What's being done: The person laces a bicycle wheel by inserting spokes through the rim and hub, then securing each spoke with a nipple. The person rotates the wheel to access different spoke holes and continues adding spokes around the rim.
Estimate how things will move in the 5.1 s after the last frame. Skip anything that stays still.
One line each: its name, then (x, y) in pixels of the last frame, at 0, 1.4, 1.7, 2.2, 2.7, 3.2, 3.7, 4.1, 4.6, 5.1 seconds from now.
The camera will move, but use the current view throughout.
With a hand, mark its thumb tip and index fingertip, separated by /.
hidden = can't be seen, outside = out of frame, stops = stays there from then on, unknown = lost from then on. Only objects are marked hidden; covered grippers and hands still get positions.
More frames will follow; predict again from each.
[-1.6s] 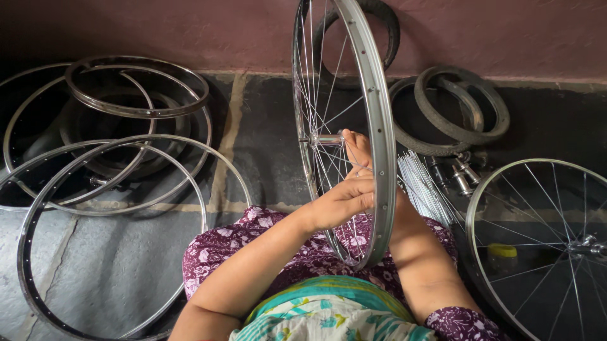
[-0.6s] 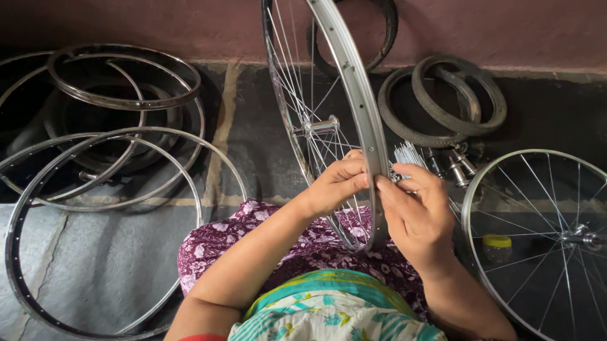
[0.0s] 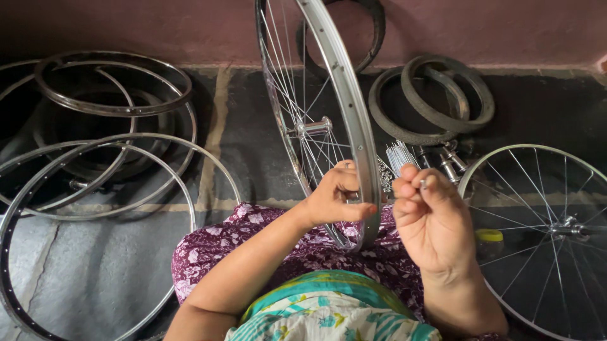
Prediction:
partly laced silver bicycle wheel: (321, 124) (320, 125) (319, 125) (322, 119) (320, 119) (327, 117) (333, 124) (329, 125) stops
small silver spoke nipple: (423, 182) (410, 176) hidden hidden hidden hidden hidden hidden hidden hidden
small silver spoke nipple: hidden hidden hidden hidden hidden hidden (400, 191) (399, 195) (397, 199) (394, 204)
left hand: (371, 213)/(379, 200) (367, 216)/(374, 206) (364, 221)/(372, 212) (360, 228)/(367, 221) (361, 230)/(369, 220) (358, 222)/(364, 209) (368, 193)/(377, 187) (360, 189)/(358, 183) (371, 199)/(370, 198) (374, 201)/(377, 199)
right hand: (433, 184)/(422, 182) (422, 176)/(416, 171) (410, 146)/(408, 148) (391, 188)/(391, 188) (367, 188)/(372, 186) (364, 175)/(364, 174) (391, 203)/(393, 197) (376, 207)/(380, 203) (383, 210)/(385, 205) (398, 202)/(404, 197)

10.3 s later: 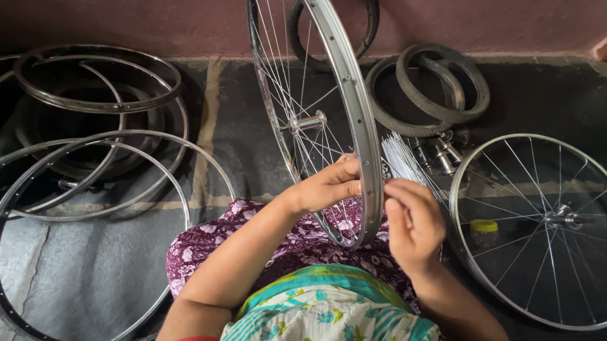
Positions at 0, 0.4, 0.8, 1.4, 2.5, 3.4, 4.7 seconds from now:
partly laced silver bicycle wheel: (314, 120) (315, 119) (310, 122) (326, 122) (329, 124) (332, 123) (338, 123)
left hand: (366, 191)/(377, 188) (365, 191)/(372, 190) (362, 196)/(369, 195) (371, 214)/(374, 215) (374, 224)/(375, 224) (379, 228)/(383, 230) (378, 219)/(382, 209)
right hand: (392, 197)/(392, 184) (349, 122)/(339, 113) (314, 122)/(308, 118) (324, 115)/(321, 118) (329, 116)/(323, 118) (331, 116)/(326, 119) (335, 113)/(329, 117)

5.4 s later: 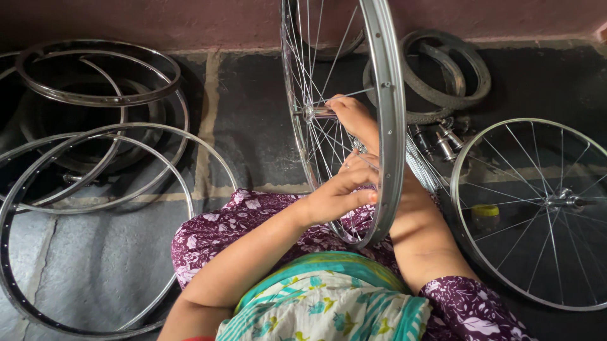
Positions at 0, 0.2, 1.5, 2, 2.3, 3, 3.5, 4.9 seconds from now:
partly laced silver bicycle wheel: (336, 112) (333, 111) (271, 92) (280, 94) (283, 100) (285, 89) (266, 90) (272, 94)
thin steel spoke: hidden hidden hidden hidden hidden hidden (387, 146) (321, 122)
left hand: (378, 200)/(384, 194) (376, 206)/(378, 201) (230, 146)/(232, 106) (220, 176)/(220, 133) (238, 213)/(232, 183) (211, 158)/(200, 110) (179, 147)/(164, 96) (195, 165)/(189, 119)
right hand: (334, 102)/(327, 106) (332, 102)/(326, 107) (355, 145)/(354, 136) (371, 164)/(371, 156) (393, 156)/(395, 149) (404, 164)/(405, 166) (390, 146)/(384, 140) (344, 127)/(339, 130)

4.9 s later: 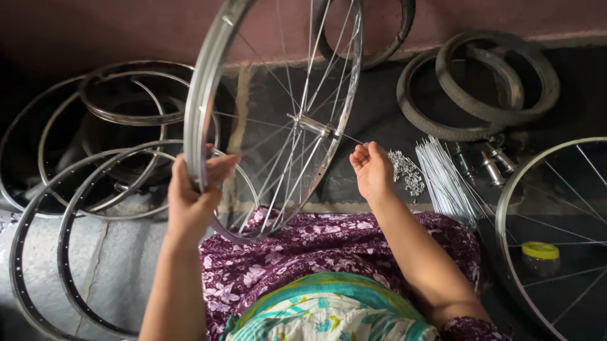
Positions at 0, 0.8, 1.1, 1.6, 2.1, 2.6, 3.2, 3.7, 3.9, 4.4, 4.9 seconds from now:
partly laced silver bicycle wheel: (289, 119) (307, 122) (314, 126) (300, 129) (298, 129) (292, 127) (281, 133) (283, 134) (277, 139) (279, 135) (282, 128)
thin steel spoke: (349, 137) (356, 128) (347, 134) (267, 109) (274, 105) (268, 106) hidden hidden hidden hidden hidden
left hand: (212, 191)/(206, 148) (278, 128)/(281, 127) (297, 115)/(299, 117) (228, 84)/(233, 89) (283, 59)/(243, 59) (248, 64)/(260, 58) (196, 203)/(218, 165) (265, 223)/(261, 188) (263, 226)/(270, 194) (263, 233)/(275, 188) (257, 231)/(274, 191)
right hand: (374, 144)/(368, 146) (329, 131)/(339, 118) (334, 138)/(344, 125) (324, 145)/(333, 129) (321, 143)/(330, 127) (316, 145)/(326, 128) (320, 136)/(316, 131) (322, 140)/(316, 132) (338, 138)/(330, 126) (400, 183)/(398, 179) (390, 185)/(389, 186)

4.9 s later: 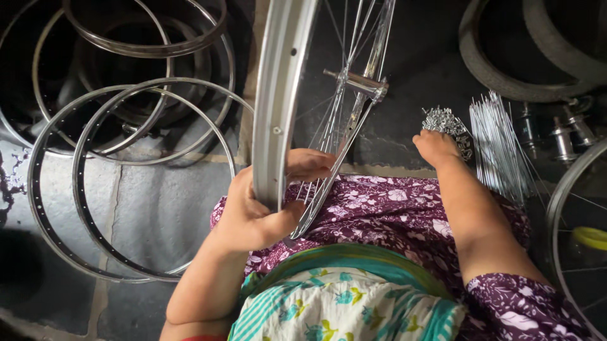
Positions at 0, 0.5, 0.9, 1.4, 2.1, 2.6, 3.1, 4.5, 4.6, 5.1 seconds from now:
partly laced silver bicycle wheel: (332, 80) (349, 85) (375, 88) (376, 87) (379, 88) (364, 89) (359, 90) (356, 92) (358, 89) (358, 84)
small silver spoke nipple: hidden hidden hidden hidden hidden (486, 203) (453, 172) hidden hidden hidden
left hand: (294, 209)/(316, 163) (343, 184)/(339, 165) (422, 178)/(409, 168) (434, 145)/(438, 143) (456, 165)/(455, 165) (439, 147)/(445, 146) (432, 148)/(444, 144) (432, 151)/(447, 147) (432, 162)/(442, 149) (429, 151)/(440, 150)
right hand: (423, 142)/(421, 143) (423, 153)/(425, 145) (363, 240)/(365, 232) (423, 249)/(422, 241) (445, 253)/(444, 244) (498, 234)/(503, 233) (461, 174)/(465, 171) (467, 209)/(510, 184) (461, 215)/(505, 190) (446, 221)/(483, 195)

